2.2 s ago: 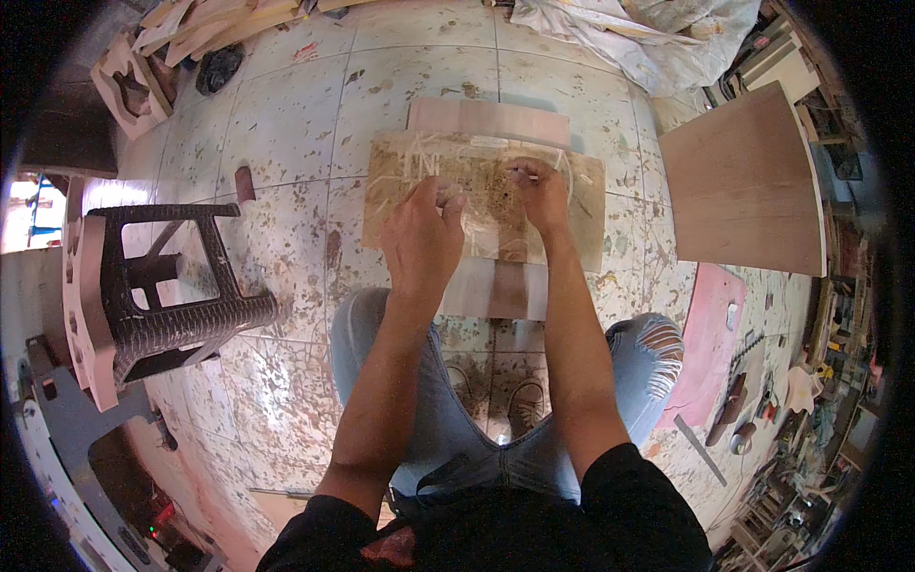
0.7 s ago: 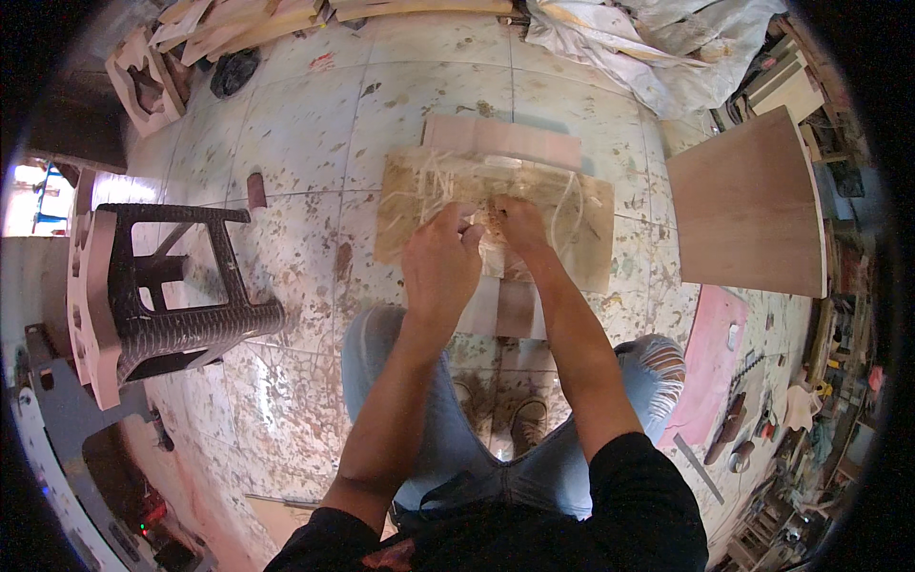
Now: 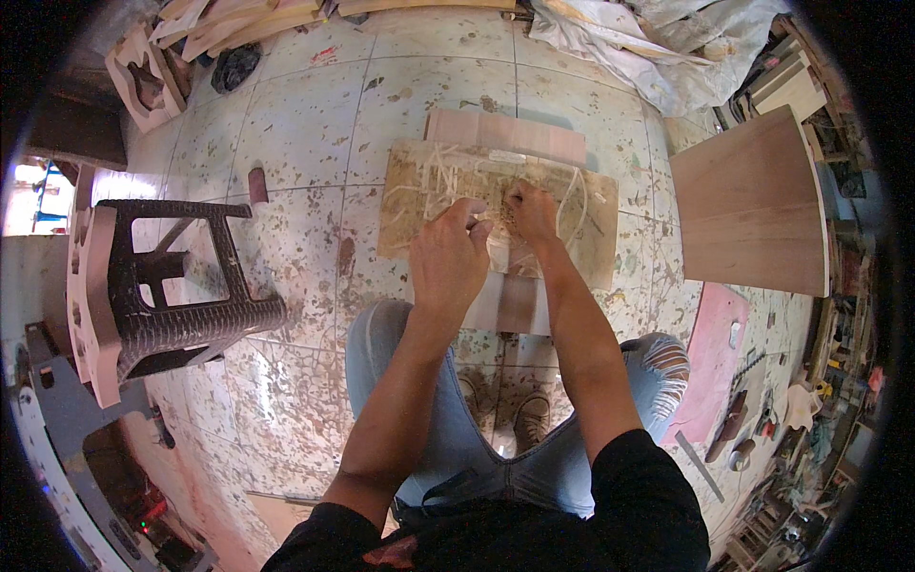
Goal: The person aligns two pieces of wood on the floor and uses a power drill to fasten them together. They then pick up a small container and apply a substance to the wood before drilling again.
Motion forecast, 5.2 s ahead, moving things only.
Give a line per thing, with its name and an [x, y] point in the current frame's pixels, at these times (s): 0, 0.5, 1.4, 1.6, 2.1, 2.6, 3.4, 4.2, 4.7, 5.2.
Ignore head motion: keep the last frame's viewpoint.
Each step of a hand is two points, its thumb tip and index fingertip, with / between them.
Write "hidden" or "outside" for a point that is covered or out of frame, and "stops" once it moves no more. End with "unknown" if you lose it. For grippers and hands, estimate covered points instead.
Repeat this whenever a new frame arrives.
left hand: [484, 227]/[476, 214] [484, 226]/[476, 213] [486, 227]/[479, 216] [482, 226]/[476, 213] [488, 229]/[482, 215] [489, 227]/[482, 215] [489, 225]/[485, 214] [493, 226]/[488, 213] [490, 214]/[487, 204] [420, 168]/[423, 159]
right hand: [511, 199]/[512, 195] [503, 197]/[507, 193] [489, 202]/[493, 197] [530, 193]/[533, 190] [517, 210]/[521, 210] [534, 207]/[535, 215] [525, 222]/[526, 216] [533, 213]/[535, 213] [520, 266]/[528, 252] [592, 273]/[605, 282]

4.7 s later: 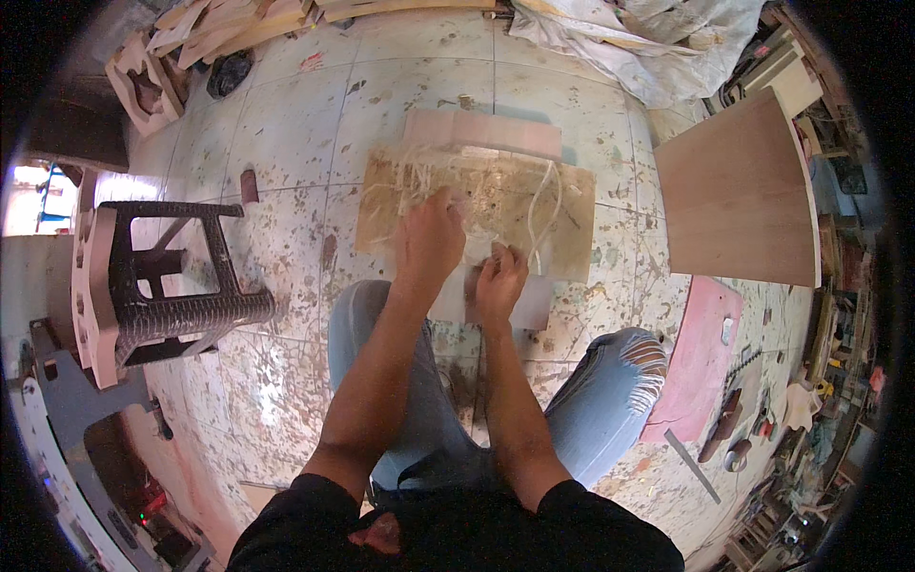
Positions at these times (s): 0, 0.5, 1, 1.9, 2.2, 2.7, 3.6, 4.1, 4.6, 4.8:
left hand: [458, 206]/[455, 197] [384, 165]/[389, 156] [348, 240]/[350, 251] [366, 243]/[368, 242] [366, 244]/[367, 243] [370, 244]/[370, 243] [364, 246]/[364, 244] stops
right hand: [499, 259]/[507, 245] [576, 267]/[591, 276] [576, 267]/[583, 268] [579, 273]/[586, 277] [582, 272]/[585, 275] [583, 272]/[588, 276] [580, 273]/[583, 277] stops

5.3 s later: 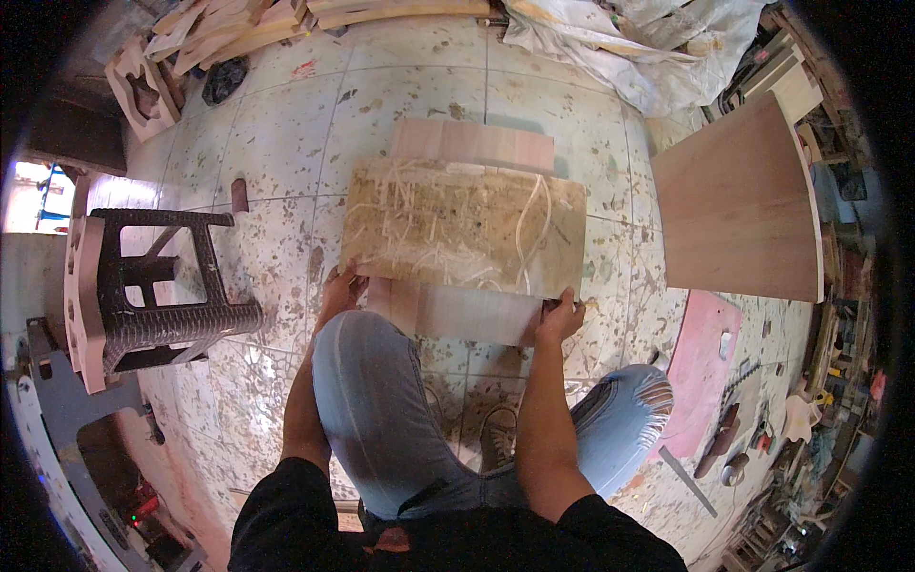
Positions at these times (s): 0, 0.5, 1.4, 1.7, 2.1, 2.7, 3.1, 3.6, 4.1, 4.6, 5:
red and black cordless drill: hidden hidden [155, 422] [155, 422] [155, 422] [155, 422] [155, 422] [155, 422] [159, 413] [158, 472] [192, 539]
left hand: [352, 261]/[354, 261] [335, 298]/[333, 299] outside/[273, 548] outside/[222, 556] outside outside outside [102, 446]/[109, 437] [94, 406]/[103, 398] [81, 412]/[89, 407] [74, 392]/[81, 386]
right hand: [571, 288]/[573, 294] [592, 288]/[609, 294] [645, 527]/[649, 513] [598, 364]/[598, 349] [226, 397]/[247, 376] [90, 446]/[95, 430] [86, 411]/[90, 401] [132, 420]/[133, 411] [163, 402]/[157, 405] [158, 466]/[160, 465] [181, 534]/[184, 534]

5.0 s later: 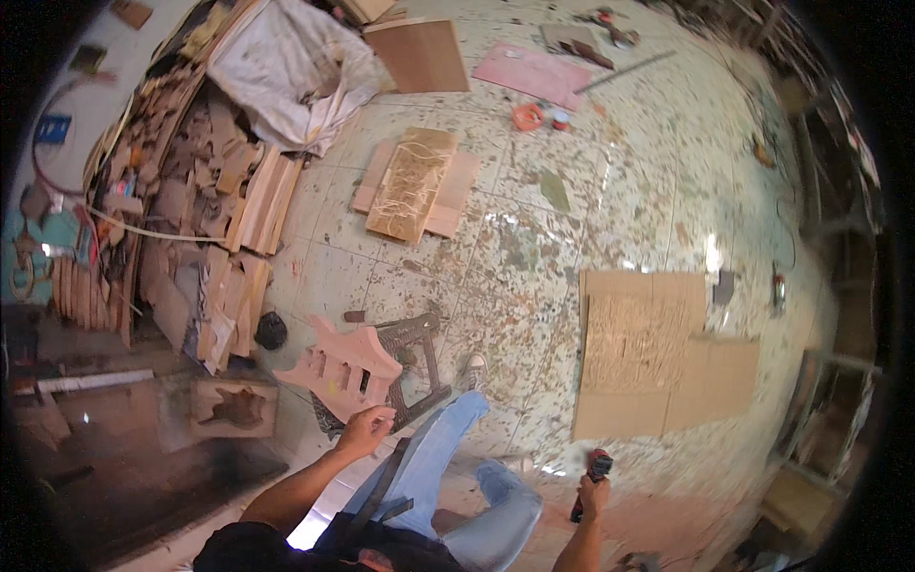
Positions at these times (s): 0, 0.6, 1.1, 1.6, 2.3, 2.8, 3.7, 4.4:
red and black cordless drill: [595, 473] [591, 311] [567, 216] [491, 138] [418, 159] stops
left hand: [390, 424]/[391, 413] [395, 415]/[395, 412] [396, 363]/[396, 361] [382, 336]/[383, 335] [366, 171]/[366, 175] [404, 140]/[389, 148] stops
right hand: [584, 478]/[587, 478] [586, 321]/[594, 325] [559, 219]/[565, 222] [481, 138]/[488, 140] [411, 153]/[409, 148] [417, 161]/[418, 155] [415, 161]/[414, 153] [412, 157]/[410, 150]

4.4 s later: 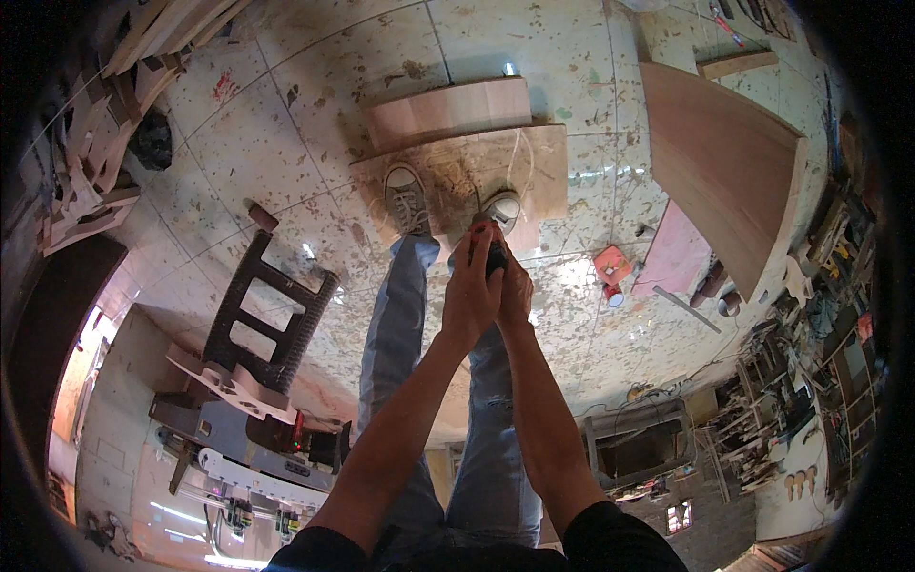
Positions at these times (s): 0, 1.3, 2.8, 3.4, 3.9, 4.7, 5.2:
red and black cordless drill: [492, 250] [492, 249] [484, 234] [483, 231] [469, 245] [454, 245] [455, 243]
left hand: [498, 272]/[485, 229] [498, 271]/[485, 227] [500, 235]/[472, 212] [496, 232]/[468, 208] [485, 245]/[450, 226] [471, 249]/[435, 227] [472, 243]/[437, 223]
right hand: [482, 267]/[500, 235] [488, 262]/[497, 236] [474, 259]/[491, 249] [478, 251]/[492, 240] [477, 261]/[483, 248] [460, 268]/[472, 245] [459, 262]/[470, 247]

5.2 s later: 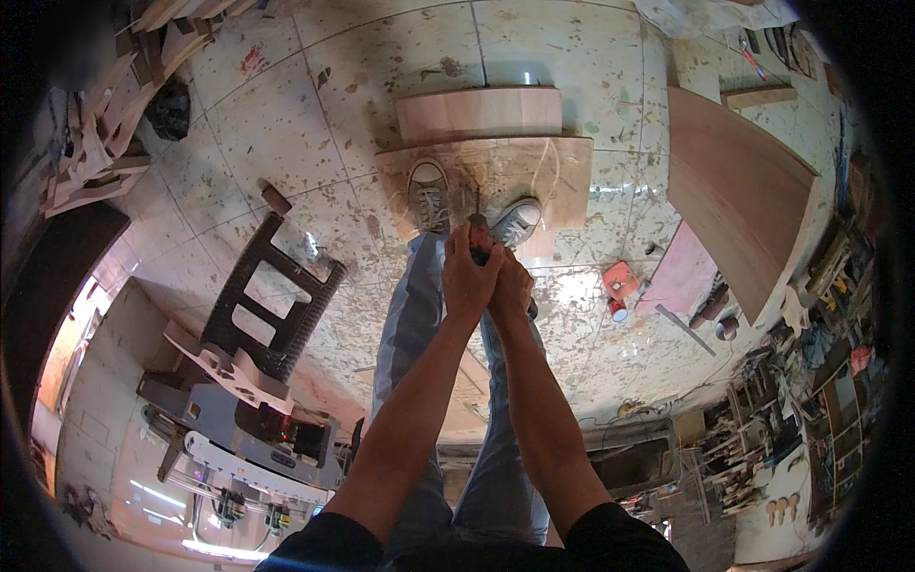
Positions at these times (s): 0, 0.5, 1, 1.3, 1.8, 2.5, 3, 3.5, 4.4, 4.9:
red and black cordless drill: [480, 243] [478, 241] [479, 240] [481, 240] [482, 235] [478, 222] [484, 220] [478, 228] [589, 356] [561, 350]
left hand: [500, 245]/[464, 222] [498, 245]/[463, 220] [498, 243]/[464, 218] [501, 242]/[465, 218] [497, 236]/[466, 214] [493, 222]/[463, 205] [502, 213]/[472, 201] [488, 219]/[464, 213] [408, 328]/[397, 316] [426, 280]/[415, 258]
right hand: [481, 263]/[493, 249] [478, 263]/[491, 247] [478, 262]/[491, 246] [479, 262]/[491, 252] [478, 255]/[490, 243] [482, 245]/[491, 234] [501, 235]/[505, 227] [494, 238]/[498, 232] [577, 372]/[586, 370] [553, 364]/[573, 349]

